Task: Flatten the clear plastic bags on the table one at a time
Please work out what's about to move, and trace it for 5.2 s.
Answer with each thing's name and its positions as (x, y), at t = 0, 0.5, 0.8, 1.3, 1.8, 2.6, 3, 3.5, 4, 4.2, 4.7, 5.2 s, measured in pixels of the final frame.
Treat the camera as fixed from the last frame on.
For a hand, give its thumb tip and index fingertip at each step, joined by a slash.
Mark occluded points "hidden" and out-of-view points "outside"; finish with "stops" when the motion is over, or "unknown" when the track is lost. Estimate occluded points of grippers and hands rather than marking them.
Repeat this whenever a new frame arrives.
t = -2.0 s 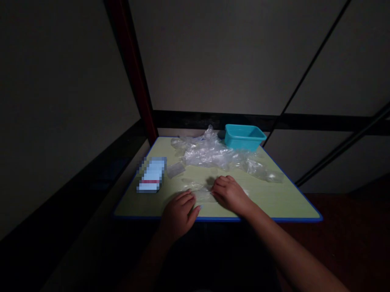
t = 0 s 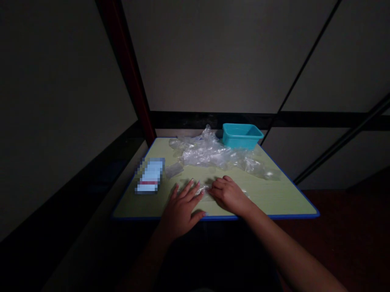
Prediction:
right hand: (210, 193)/(210, 194) (222, 191)/(218, 187) (225, 191)/(218, 185) (220, 193)/(215, 179) (207, 200)/(208, 183) (232, 190)/(225, 185) (228, 187)/(228, 188) (228, 186)/(230, 188) (232, 185)/(235, 187) (234, 185)/(237, 186) (242, 186)/(243, 187) (237, 192)/(232, 176)

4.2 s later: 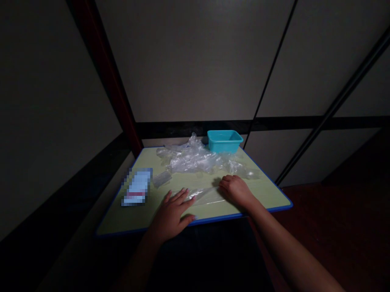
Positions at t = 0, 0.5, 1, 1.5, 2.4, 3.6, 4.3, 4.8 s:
left hand: (193, 217)/(196, 199) (193, 217)/(196, 199) (194, 217)/(196, 199) (194, 218)/(196, 199) (194, 217)/(197, 198) (193, 215)/(197, 198) (197, 211)/(196, 190) (245, 199)/(231, 181)
right hand: (220, 187)/(223, 188) (227, 188)/(229, 189) (222, 193)/(216, 179) (204, 215)/(202, 194) (210, 216)/(208, 195) (218, 196)/(217, 182) (218, 196)/(220, 181) (228, 203)/(218, 187)

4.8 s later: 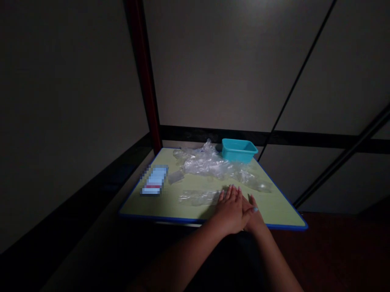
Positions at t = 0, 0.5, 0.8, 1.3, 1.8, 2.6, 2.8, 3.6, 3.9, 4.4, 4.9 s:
left hand: (254, 208)/(241, 189) (248, 202)/(236, 188) (246, 199)/(234, 187) (241, 201)/(228, 189) (230, 199)/(216, 187) (206, 201)/(196, 186) (199, 200)/(189, 186) (241, 205)/(232, 189) (230, 205)/(222, 189) (207, 206)/(203, 191) (195, 204)/(188, 190)
right hand: (236, 211)/(227, 193) (235, 209)/(227, 192) (234, 207)/(227, 191) (233, 204)/(228, 190) (233, 202)/(230, 189) unknown

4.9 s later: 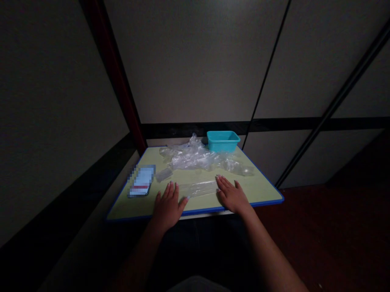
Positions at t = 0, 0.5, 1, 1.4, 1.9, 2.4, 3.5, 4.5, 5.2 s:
left hand: (185, 198)/(177, 185) (208, 200)/(201, 181) (203, 199)/(197, 182) (193, 196)/(189, 183) (195, 199)/(191, 183) (190, 195)/(192, 183) (192, 197)/(193, 182) stops
right hand: (219, 190)/(217, 178) (219, 190)/(217, 177) (219, 190)/(217, 177) (220, 189)/(216, 177) (222, 190)/(218, 178) (206, 190)/(203, 177) (219, 184)/(220, 175) (201, 192)/(199, 178) (217, 185)/(216, 175)

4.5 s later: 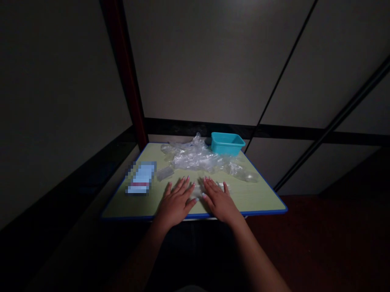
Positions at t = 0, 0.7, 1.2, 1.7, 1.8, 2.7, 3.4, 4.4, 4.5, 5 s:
left hand: (195, 200)/(196, 185) (195, 200)/(196, 186) (194, 201)/(195, 187) (195, 200)/(196, 187) (195, 200)/(196, 187) (194, 198)/(193, 186) (148, 177)/(165, 176) (169, 178)/(171, 176) (185, 194)/(181, 182) (207, 210)/(203, 187)
right hand: (204, 195)/(202, 180) (219, 189)/(219, 178) (201, 194)/(200, 180) (219, 189)/(219, 178) (220, 189)/(220, 178) (196, 195)/(196, 181) (196, 195)/(196, 181) (196, 195)/(195, 181) (198, 195)/(196, 181) (230, 180)/(231, 180)

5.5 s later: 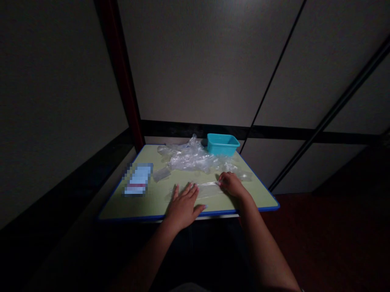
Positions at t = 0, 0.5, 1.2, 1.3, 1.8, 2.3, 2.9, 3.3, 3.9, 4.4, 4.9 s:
left hand: (205, 206)/(203, 189) (206, 200)/(204, 185) (201, 203)/(204, 190) (201, 203)/(204, 190) (202, 203)/(205, 189) (201, 203)/(204, 192) (198, 202)/(199, 187) (199, 203)/(198, 187) (197, 200)/(197, 185) (199, 202)/(199, 188) (199, 203)/(200, 188)
right hand: (219, 182)/(220, 180) (220, 196)/(218, 185) (219, 196)/(218, 186) (219, 196)/(218, 186) (220, 195)/(218, 186) (201, 192)/(199, 182) (204, 192)/(203, 180) (219, 185)/(218, 176) (199, 199)/(197, 185) (209, 191)/(208, 180) (214, 198)/(211, 185)

